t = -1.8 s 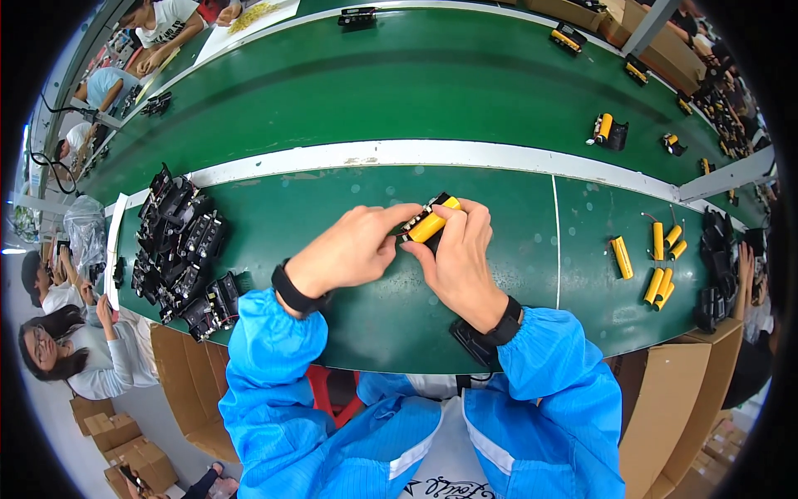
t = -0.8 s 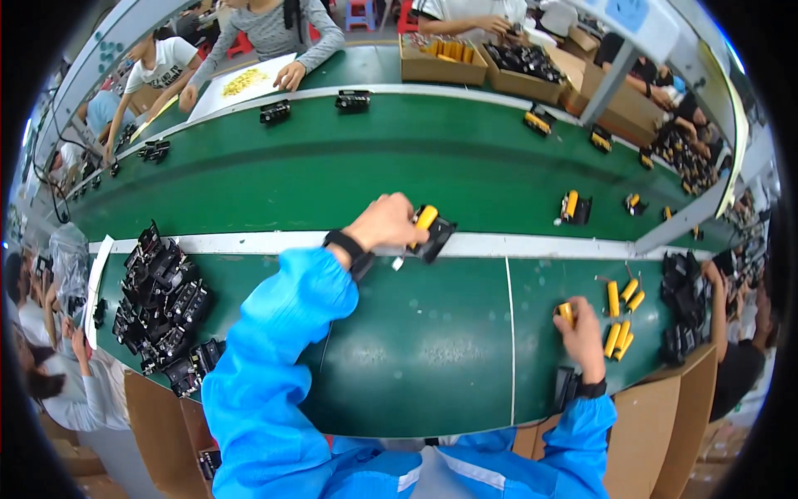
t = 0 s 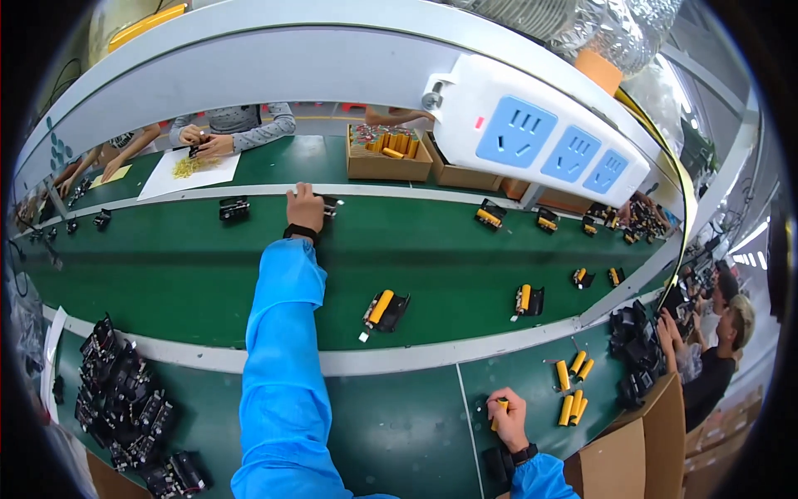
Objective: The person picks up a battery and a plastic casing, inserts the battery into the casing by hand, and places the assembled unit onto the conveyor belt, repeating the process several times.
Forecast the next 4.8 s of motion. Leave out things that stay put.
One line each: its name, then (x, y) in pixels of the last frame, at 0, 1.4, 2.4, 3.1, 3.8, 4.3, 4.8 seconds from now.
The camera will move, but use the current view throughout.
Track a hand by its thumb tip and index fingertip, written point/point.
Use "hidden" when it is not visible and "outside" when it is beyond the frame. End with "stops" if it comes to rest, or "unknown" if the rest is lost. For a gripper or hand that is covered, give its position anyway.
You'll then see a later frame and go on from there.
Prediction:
yellow battery: (499, 414) (419, 441) (407, 433) (410, 420) (419, 394) (401, 400) (381, 399)
black plastic casing: (324, 206) (384, 413) (378, 411) (384, 409) (390, 403) (386, 403) (379, 406)
left hand: (316, 205)/(315, 205) (375, 417)/(359, 396) (373, 420)/(359, 391) (379, 420)/(363, 403) (389, 419)/(369, 408) (377, 427)/(365, 401) (361, 430)/(370, 407)
right hand: (490, 401)/(490, 403) (406, 426)/(403, 427) (376, 398)/(372, 401) (408, 432)/(406, 421) (414, 411)/(411, 391) (389, 422)/(387, 404) (376, 422)/(384, 393)

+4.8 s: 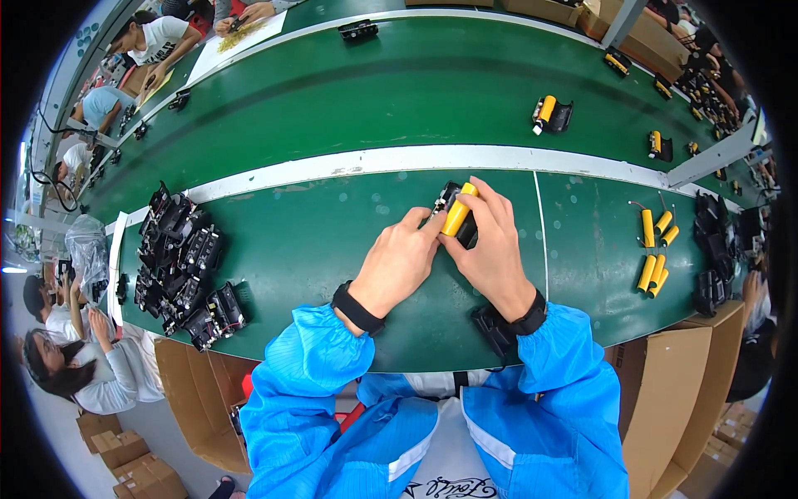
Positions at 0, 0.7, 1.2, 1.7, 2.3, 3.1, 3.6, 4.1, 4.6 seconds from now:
yellow battery: (459, 210) (439, 210) (436, 206) (431, 95) (450, 104) stops
black plastic casing: (455, 215) (439, 213) (433, 208) (445, 109) (461, 107) stops
yellow battery: (647, 228) (647, 228) (647, 228) (655, 217) (629, 222) (527, 302) (535, 299) (521, 259) (522, 259)
black plastic casing: (226, 309) (226, 309) (226, 309) (226, 309) (229, 304) (371, 244) (478, 252) (487, 251) (488, 251)
black plastic casing: (203, 327) (203, 327) (203, 327) (203, 327) (201, 329) (295, 241) (306, 235) stops
left hand: (432, 243)/(445, 212) (418, 236)/(421, 218) (428, 217)/(410, 206) (442, 109)/(420, 110) (251, 306)/(204, 305) (381, 275)/(341, 225) (472, 285)/(452, 224) (480, 266)/(464, 224) (474, 265)/(464, 230)
right hand: (450, 233)/(462, 193) (428, 239)/(441, 197) (452, 233)/(467, 200) (653, 221)/(658, 220) (641, 195)/(625, 191) (529, 256)/(523, 261) (528, 263)/(522, 266) (501, 242)/(502, 239) (486, 244)/(485, 239)

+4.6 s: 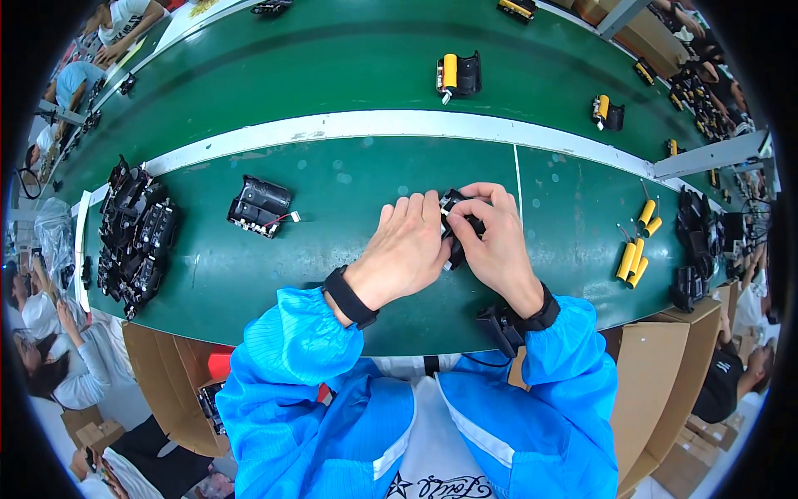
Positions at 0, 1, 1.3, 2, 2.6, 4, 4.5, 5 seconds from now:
yellow battery: (497, 239) (494, 238) (493, 215) (459, 214) (449, 204) (476, 69) (490, 57) (490, 57)
black plastic casing: (458, 227) (458, 222) (460, 217) (449, 212) (446, 205) (491, 79) (505, 66) (505, 66)
yellow battery: (625, 261) (625, 261) (625, 261) (625, 261) (625, 261) hidden (590, 253) (567, 230)
black plastic casing: (271, 6) (271, 6) (271, 6) (271, 6) (271, 6) (271, 6) outside (485, 81)
left hand: (441, 242)/(432, 204) (450, 240)/(432, 211) (451, 235)/(434, 215) (422, 247)/(422, 200) (400, 251)/(421, 220) (469, 93)/(436, 96) outside (436, 87)/(447, 82)
right hand: (456, 220)/(455, 214) (498, 254)/(497, 237) (491, 235)/(495, 205) (443, 240)/(446, 210) (430, 243)/(437, 207) (625, 231)/(625, 232) (614, 218)/(608, 223) (577, 194)/(570, 189)

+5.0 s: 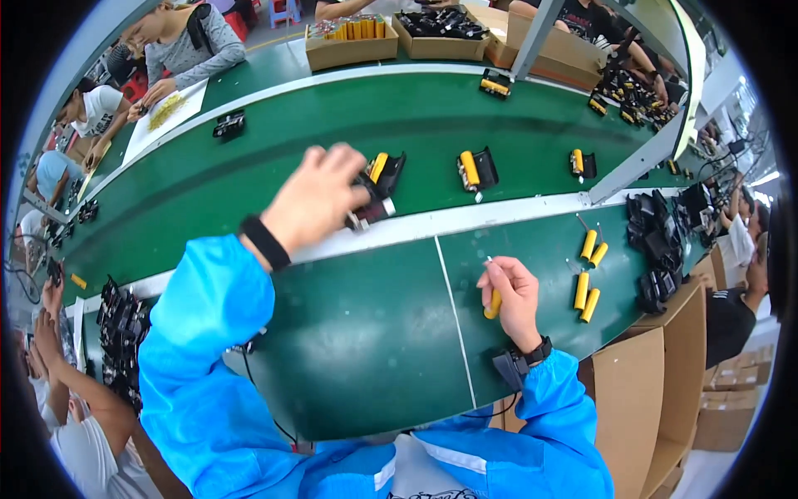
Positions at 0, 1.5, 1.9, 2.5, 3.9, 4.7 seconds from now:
yellow battery: (494, 301) hidden (368, 359) (399, 343) (336, 337) (326, 333)
black plastic casing: (369, 206) (351, 338) (349, 338) (346, 342) (330, 342) (324, 335)
left hand: (343, 209)/(352, 201) (368, 338)/(350, 303) (371, 340)/(352, 304) (372, 336)/(352, 318) (344, 352)/(347, 332) (342, 350)/(343, 333)
right hand: (497, 265)/(489, 261) (368, 323)/(368, 316) (366, 319)/(366, 313) (417, 346)/(411, 328) (359, 339)/(353, 314) (353, 342)/(347, 304)

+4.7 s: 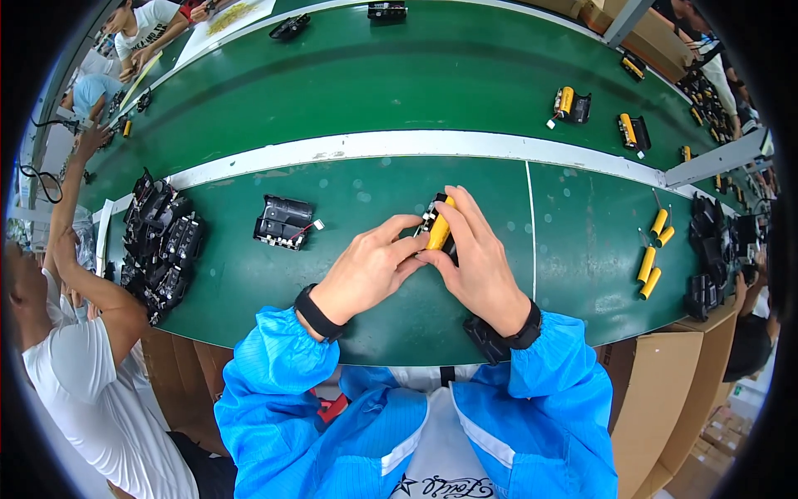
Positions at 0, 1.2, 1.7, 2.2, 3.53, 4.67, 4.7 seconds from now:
yellow battery: (440, 225) (441, 166) (541, 107) stops
black plastic casing: (438, 227) (451, 178) (553, 110) stops
yellow battery: (646, 264) (654, 260) (634, 277) (574, 271) hidden hidden hidden
black plastic casing: (284, 222) (284, 222) (284, 222) (306, 220) (436, 224) (465, 198) (463, 197)
left hand: (419, 261)/(427, 241) (455, 181)/(432, 183) (366, 139)/(371, 103) (306, 218)/(270, 196) (427, 234)/(414, 214) (448, 229)/(440, 219) (447, 229)/(439, 219)
right hand: (433, 253)/(440, 207) (644, 258)/(660, 246) (637, 253)/(634, 247) (591, 220)/(576, 231) (434, 218)/(432, 216) (459, 209)/(460, 210) (459, 210)/(460, 210)

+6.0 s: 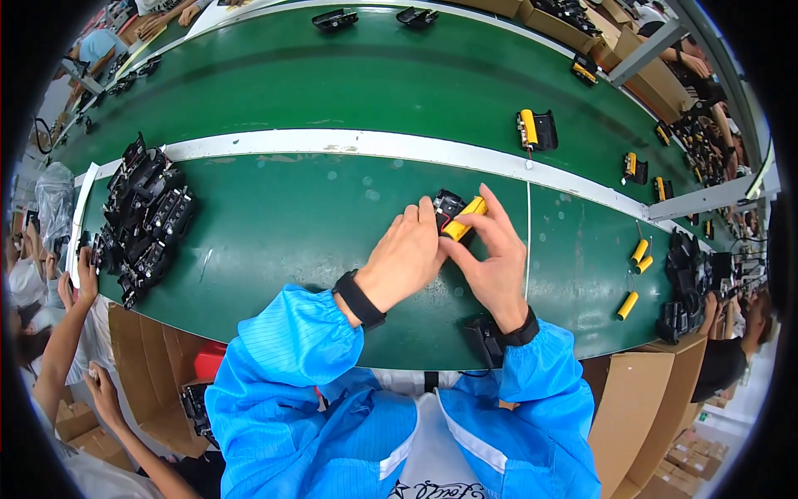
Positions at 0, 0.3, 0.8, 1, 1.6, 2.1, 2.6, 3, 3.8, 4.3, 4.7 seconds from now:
yellow battery: (464, 218) (455, 224) (457, 215) (457, 215) (498, 220) (519, 110) (528, 109) stops
black plastic casing: (450, 215) (447, 221) (456, 218) (454, 222) (509, 231) (528, 121) (538, 117) stops
yellow battery: (627, 304) (627, 304) (627, 304) (627, 304) (627, 304) (619, 309) (616, 299) (611, 301) (500, 266) hidden hidden
black plastic casing: (416, 17) (416, 17) (416, 17) (416, 17) (416, 17) (416, 17) (464, 28) (465, 34) (427, 219) (435, 227) (436, 227)
left hand: (436, 245)/(424, 210) (418, 257)/(427, 210) (420, 254)/(430, 219) (420, 246)/(423, 213) (429, 221)/(413, 210) (489, 106)/(466, 105) (474, 40)/(457, 24) (464, 39)/(450, 26) (416, 216)/(395, 197) (422, 244)/(409, 194) (422, 251)/(413, 194)
right hand: (446, 243)/(459, 217) (437, 245)/(437, 221) (428, 244)/(445, 198) (424, 250)/(441, 201) (531, 245)/(550, 221) (627, 292)/(623, 293) (629, 280)/(621, 283) (624, 278)/(616, 280) (499, 219)/(483, 225) (445, 220)/(444, 216) (439, 225)/(436, 221)

